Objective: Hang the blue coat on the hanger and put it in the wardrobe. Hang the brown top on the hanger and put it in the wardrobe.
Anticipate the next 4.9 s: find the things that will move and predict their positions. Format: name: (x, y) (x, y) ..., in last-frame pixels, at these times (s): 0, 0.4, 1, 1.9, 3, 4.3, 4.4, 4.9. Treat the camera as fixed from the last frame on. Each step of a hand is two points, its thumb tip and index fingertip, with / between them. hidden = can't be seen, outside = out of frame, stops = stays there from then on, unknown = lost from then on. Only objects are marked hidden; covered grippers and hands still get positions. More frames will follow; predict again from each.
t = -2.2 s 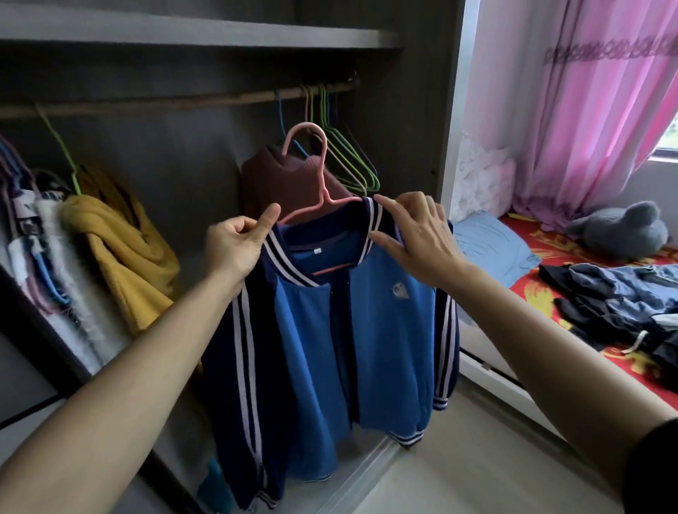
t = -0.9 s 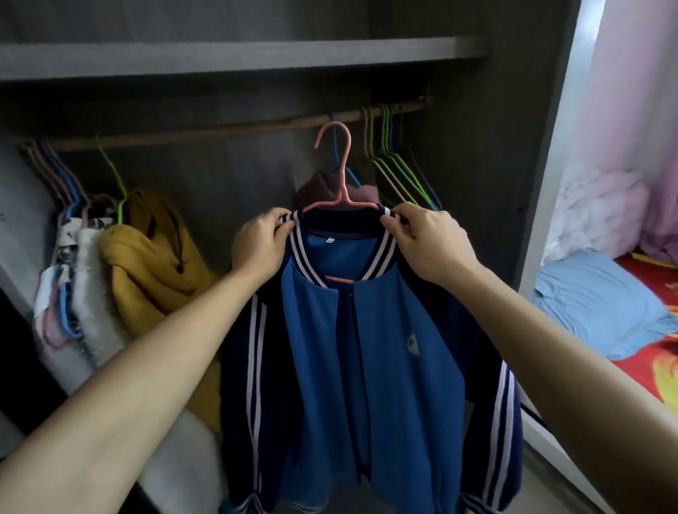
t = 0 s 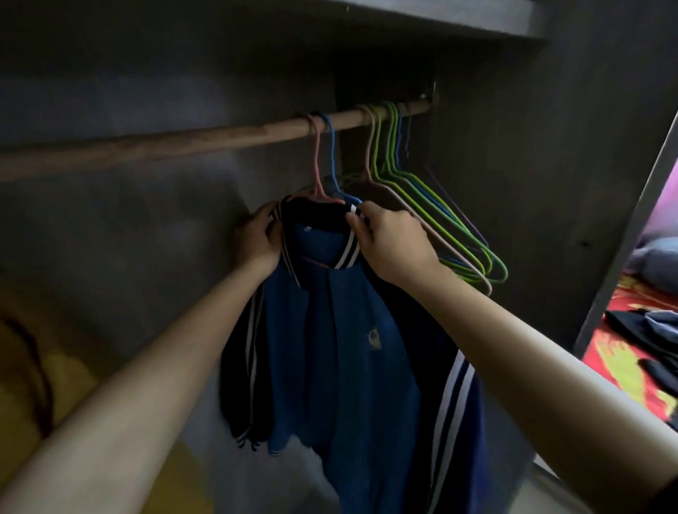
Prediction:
blue jacket with striped navy sleeves: (344, 339) (361, 349) stops
left hand: (274, 224)/(276, 207) (294, 195)/(294, 210) outside unknown
right hand: (350, 212)/(358, 219) (418, 196)/(414, 233) outside unknown

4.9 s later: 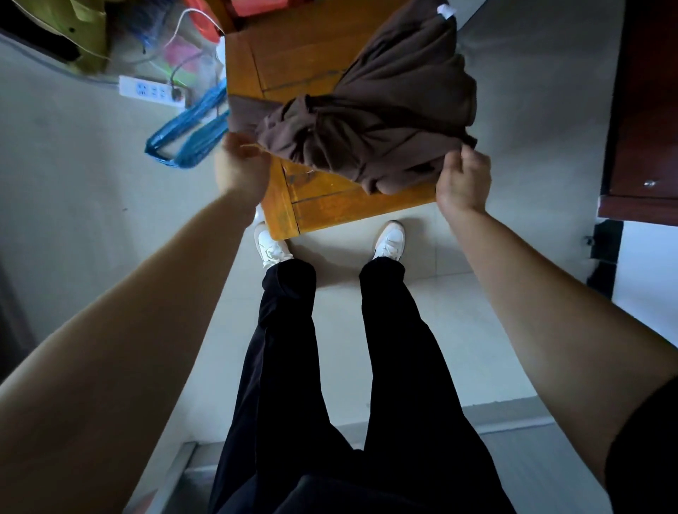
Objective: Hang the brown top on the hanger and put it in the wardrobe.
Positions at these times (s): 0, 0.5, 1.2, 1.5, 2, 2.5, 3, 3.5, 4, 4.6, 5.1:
brown top: (376, 122) (381, 120) hidden hidden hidden outside outside outside hidden hidden outside
left hand: (262, 158)/(261, 142) (379, 181)/(366, 163) unknown
right hand: (457, 152)/(453, 145) (446, 116)/(429, 139) unknown

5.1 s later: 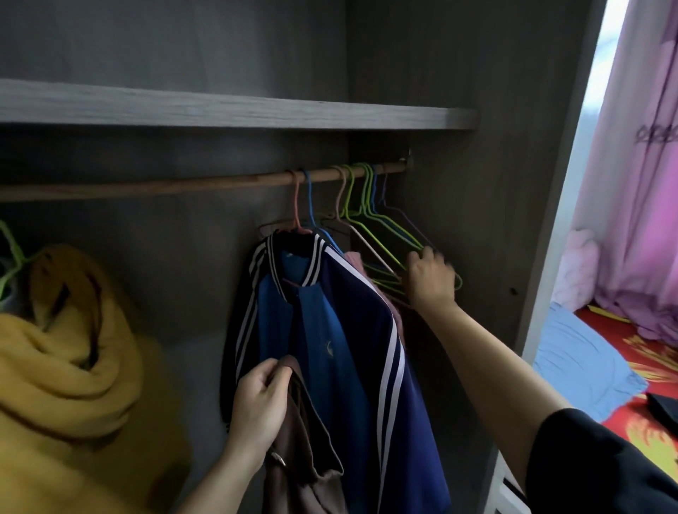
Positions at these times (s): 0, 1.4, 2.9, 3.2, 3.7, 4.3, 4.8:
brown top: (302, 456) outside outside outside outside outside outside
lime green hanger: (354, 220) outside outside outside outside outside outside
left hand: (285, 363)/(285, 384) outside outside outside (590, 446)/(545, 467) (505, 407)/(474, 416) (514, 434)/(496, 487)
right hand: (412, 273)/(416, 261) outside outside outside outside outside outside

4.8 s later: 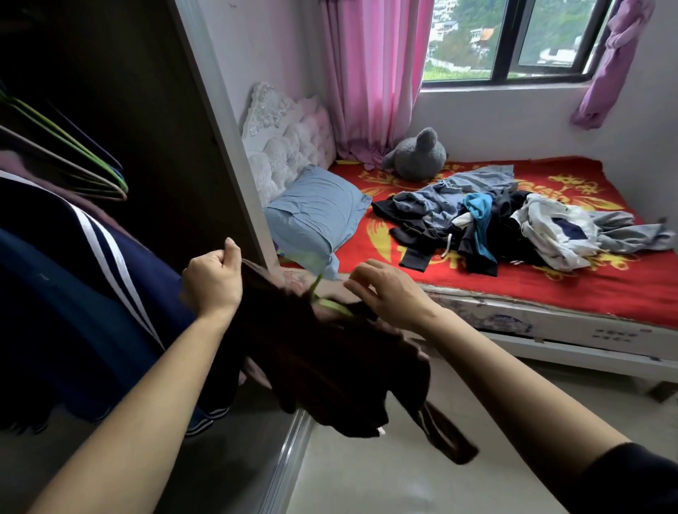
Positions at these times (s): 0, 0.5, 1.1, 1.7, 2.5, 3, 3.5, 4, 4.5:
brown top: (334, 366) (294, 383) (353, 373) (345, 365) (242, 337) (51, 433) outside outside outside
lime green hanger: (312, 297) (318, 328) (329, 276) (352, 259) (146, 242) outside outside outside hidden
left hand: (228, 237)/(228, 276) (225, 243)/(234, 276) (293, 296)/(296, 288) (305, 287)/(311, 272) (87, 293)/(84, 285) outside outside outside (216, 219)/(199, 198)
right hand: (348, 280)/(355, 285) (308, 289)/(320, 316) (291, 218)/(298, 240) (321, 196)/(326, 216) (287, 248)/(282, 246) (89, 230)/(83, 225) outside outside/(4, 226) (306, 237)/(315, 214)

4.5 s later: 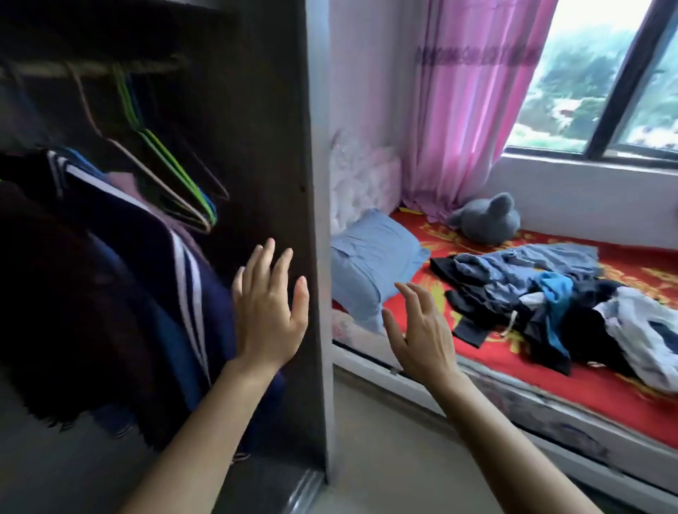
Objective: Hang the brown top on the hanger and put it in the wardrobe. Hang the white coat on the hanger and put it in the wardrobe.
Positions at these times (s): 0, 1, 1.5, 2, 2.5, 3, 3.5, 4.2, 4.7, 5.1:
white coat with navy patches: (644, 334) (644, 334) (644, 334) (644, 334) (644, 334) (644, 334) (657, 341) (649, 318) (637, 336) (663, 262)
black garment: hidden (629, 296) (629, 296) (629, 296) (629, 296) (629, 296) (629, 296) (656, 299) (658, 313) outside
left hand: (302, 279)/(289, 251) (554, 293)/(545, 278) (625, 293)/(608, 286) (635, 295)/(618, 293) (581, 333)/(583, 327) (606, 315)/(601, 324) (621, 332)/(620, 331) (615, 284)/(617, 284) (620, 305)/(614, 311) (654, 217)/(656, 221)
right hand: (385, 311)/(398, 285) (613, 333)/(645, 311) outside outside (638, 336)/(651, 338) (595, 401)/(596, 408) (660, 379)/outside outside (657, 324)/(655, 325) outside

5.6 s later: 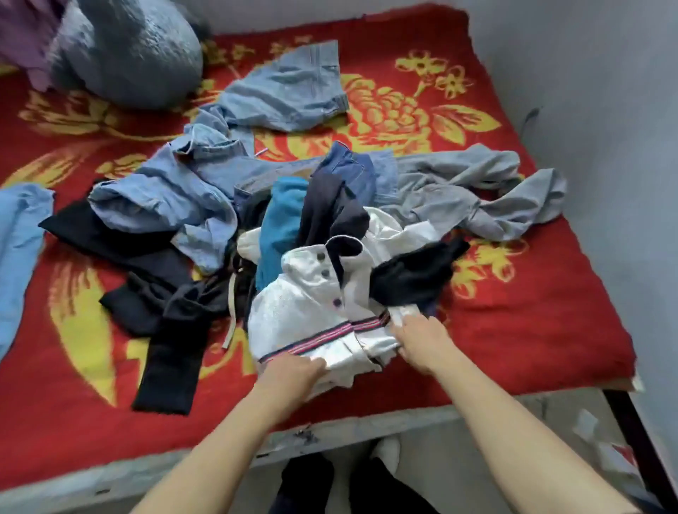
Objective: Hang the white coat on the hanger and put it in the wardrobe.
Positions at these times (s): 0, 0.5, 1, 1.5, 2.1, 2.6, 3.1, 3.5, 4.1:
white coat with navy patches: (323, 313) (331, 353) (324, 356) (157, 78) hidden (272, 473) outside hidden hidden
black garment: (413, 276) (413, 276) (413, 276) (437, 197) (463, 328) (475, 391) outside hidden hidden
left hand: (307, 396)/(306, 383) (296, 309)/(272, 285) (269, 336)/(267, 334) unknown
right hand: (400, 341)/(394, 327) (373, 304)/(376, 267) (408, 288)/(405, 280) (309, 52)/(295, 72) unknown

